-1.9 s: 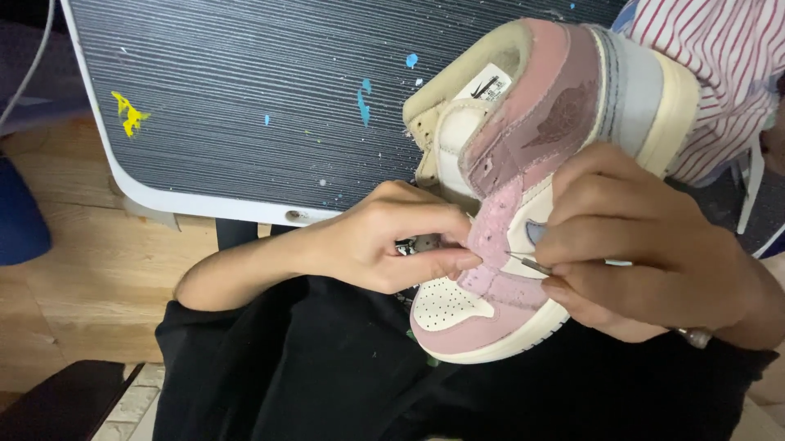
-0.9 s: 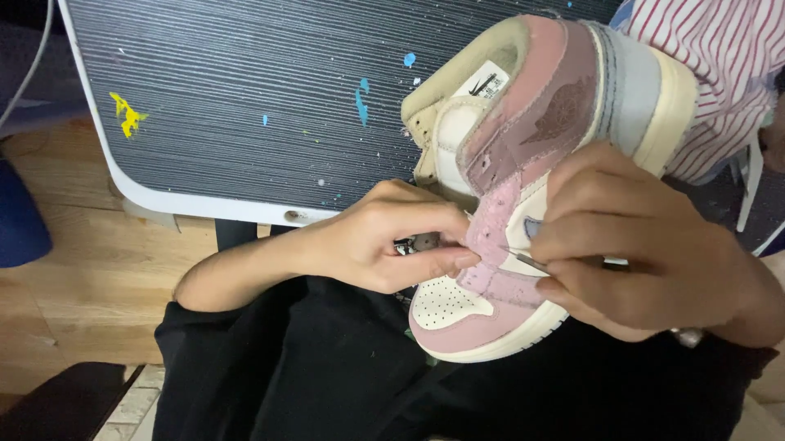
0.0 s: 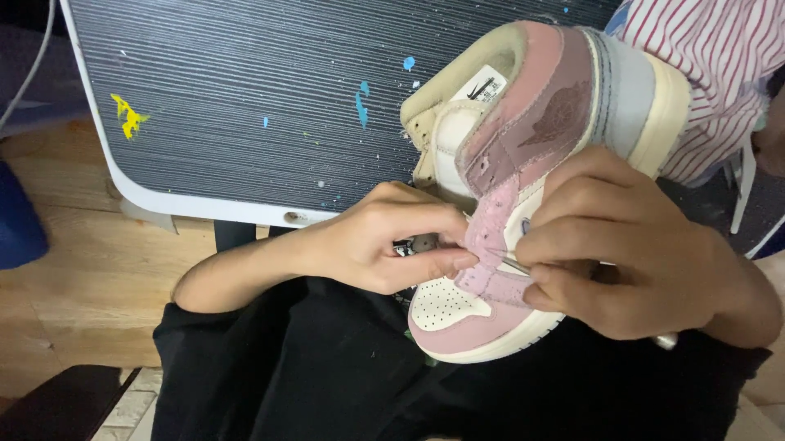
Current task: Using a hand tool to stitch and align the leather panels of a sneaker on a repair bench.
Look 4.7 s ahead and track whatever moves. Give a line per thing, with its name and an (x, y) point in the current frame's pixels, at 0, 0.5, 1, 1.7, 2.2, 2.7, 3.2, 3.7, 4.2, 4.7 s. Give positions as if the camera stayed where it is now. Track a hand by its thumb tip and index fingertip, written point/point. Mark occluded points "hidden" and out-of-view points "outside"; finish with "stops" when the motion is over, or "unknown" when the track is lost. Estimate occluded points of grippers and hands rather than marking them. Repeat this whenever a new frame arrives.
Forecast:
thin metal hand tool: (581, 295) (580, 292) (588, 281) (594, 273) (605, 276) (605, 276) (597, 286) (576, 281) (569, 289) (568, 291)
right hand: (520, 278)/(527, 267) (517, 275)/(531, 267) (527, 261)/(537, 257) (535, 256)/(546, 251) (545, 245)/(565, 257) (549, 240)/(568, 253) (530, 256)/(552, 262) (528, 258)/(539, 261) (525, 261)/(544, 274) (521, 270)/(544, 285)

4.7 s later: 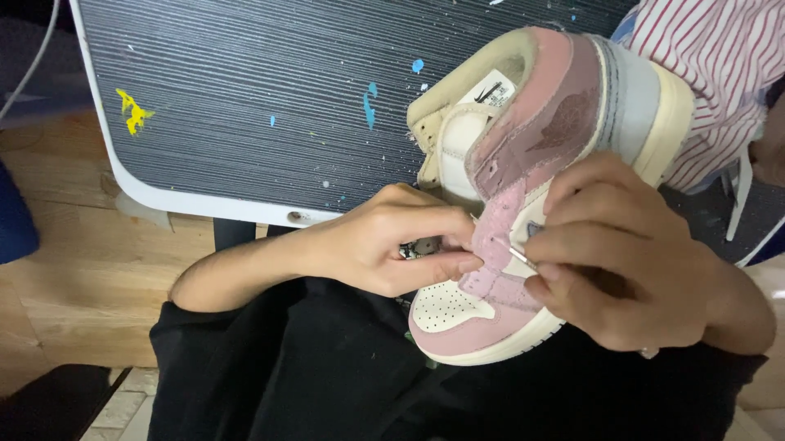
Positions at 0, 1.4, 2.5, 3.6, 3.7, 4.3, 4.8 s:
thin metal hand tool: (574, 295) (576, 296) (578, 293) (579, 289) (575, 298) (577, 291) (585, 284)
right hand: (527, 274)/(551, 289) (531, 273)/(562, 289) (528, 266)/(559, 280) (532, 257)/(564, 273) (528, 278)/(554, 288) (526, 265)/(562, 275) (534, 256)/(548, 263)

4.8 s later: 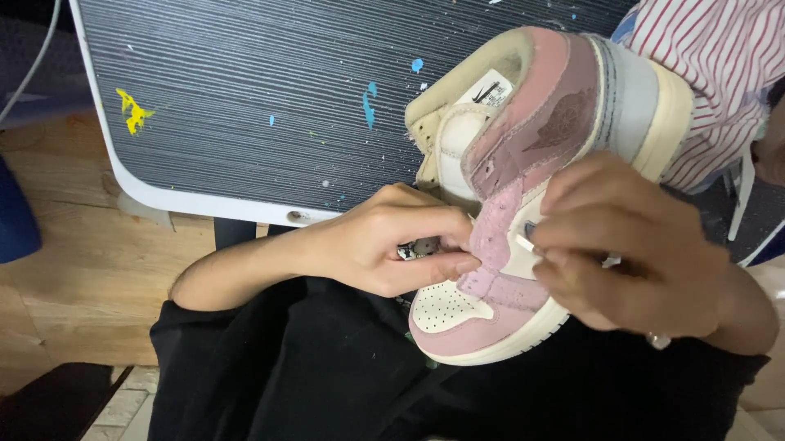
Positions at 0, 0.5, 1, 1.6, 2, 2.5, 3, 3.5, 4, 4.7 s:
left hand: (475, 265)/(473, 263) (473, 265)/(471, 261) (473, 266)/(475, 259) (472, 266)/(470, 260) (505, 253)/(468, 253) (497, 253)/(483, 261) (493, 254)/(479, 260) (495, 253)/(470, 261) (494, 255)/(446, 259) (494, 255)/(491, 259)
right hand: (531, 257)/(545, 264) (523, 249)/(529, 265) (532, 246)/(536, 250) (531, 252)/(544, 254) (533, 254)/(550, 254) (536, 267)/(545, 259) (537, 267)/(549, 263) (533, 269)/(551, 261) (533, 267)/(548, 258) (528, 263)/(539, 261)

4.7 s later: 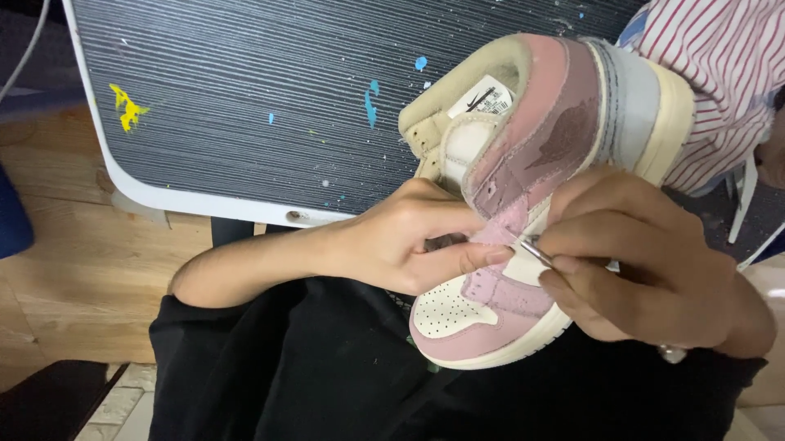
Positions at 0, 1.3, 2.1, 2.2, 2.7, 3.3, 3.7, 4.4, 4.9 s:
thin metal hand tool: (592, 294) (596, 294) (662, 275) (627, 284) (620, 301) (613, 297) (623, 291) (620, 293) (629, 288)
left hand: (503, 258)/(499, 261) (505, 259)/(472, 266) (497, 232)/(472, 250) (503, 240)/(480, 255) (498, 246)/(472, 258) (496, 245)/(474, 260) (495, 246)/(468, 260) (496, 247)/(471, 261) (498, 245)/(476, 260)
right hand: (536, 266)/(551, 266) (540, 262)/(548, 263) (677, 286)/(627, 269) (579, 262)/(599, 263) (554, 276)/(571, 273) (550, 277)/(572, 268) (552, 268)/(583, 267) (555, 280)/(573, 272) (569, 276)/(592, 269)

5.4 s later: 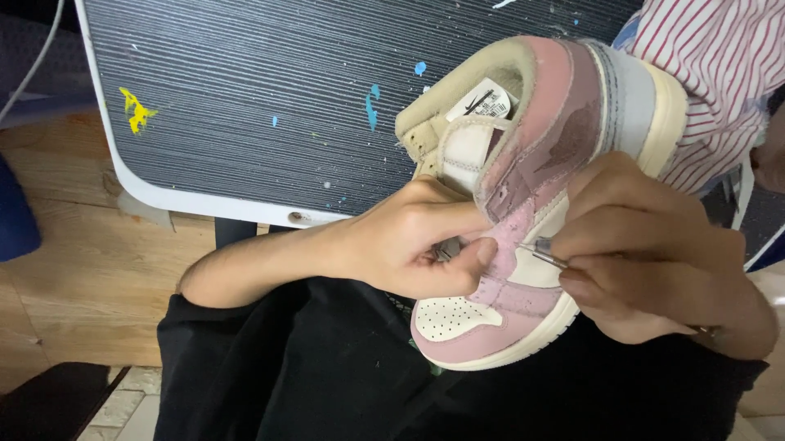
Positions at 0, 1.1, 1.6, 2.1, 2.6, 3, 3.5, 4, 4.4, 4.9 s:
thin metal hand tool: (616, 288) (612, 288) (628, 282) (623, 292) (628, 275) (603, 293) (601, 288) (601, 288) (599, 293) (597, 293)
right hand: (550, 273)/(584, 272) (543, 271)/(580, 274) (587, 273)/(590, 284) (566, 268)/(590, 270) (590, 239)/(601, 250) (546, 273)/(571, 265) (551, 268)/(577, 264) (554, 267)/(582, 263) (544, 266)/(568, 268) (550, 276)/(566, 266)

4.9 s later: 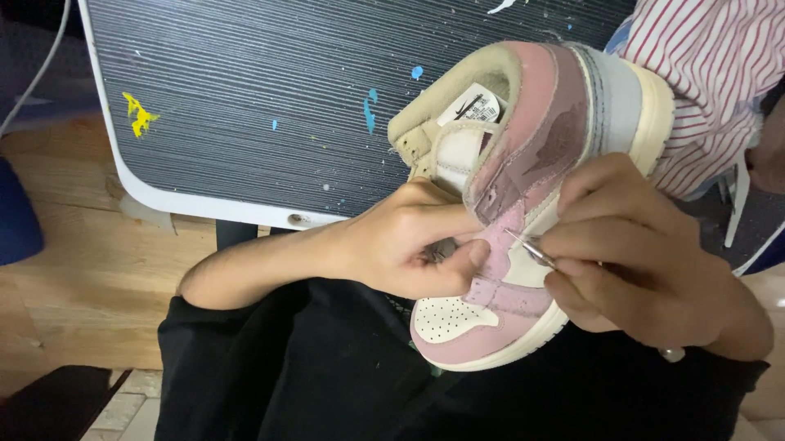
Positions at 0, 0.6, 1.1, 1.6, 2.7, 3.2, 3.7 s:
pink and cream high-top sneaker: (532, 206) (533, 203) (531, 204) (531, 204) (384, 199) (490, 254) (508, 284)
thin metal hand tool: (592, 293) (603, 278) (612, 289) (608, 292) (662, 127) (701, 196) hidden
white toothbrush: (740, 201) (740, 201) (740, 201) (740, 201) (740, 201) (778, 257) hidden
left hand: (484, 245)/(454, 254) (487, 245)/(464, 255) (488, 247)/(462, 259) (485, 245)/(464, 256) (360, 294)/(360, 269) (441, 331)/(462, 299) (476, 362)/(522, 306)
right hand: (545, 276)/(559, 266) (552, 240)/(612, 265) (556, 263)/(578, 274) (561, 275)/(568, 266) (683, 144)/(689, 122) (776, 270)/(782, 264) (672, 245)/(621, 261)

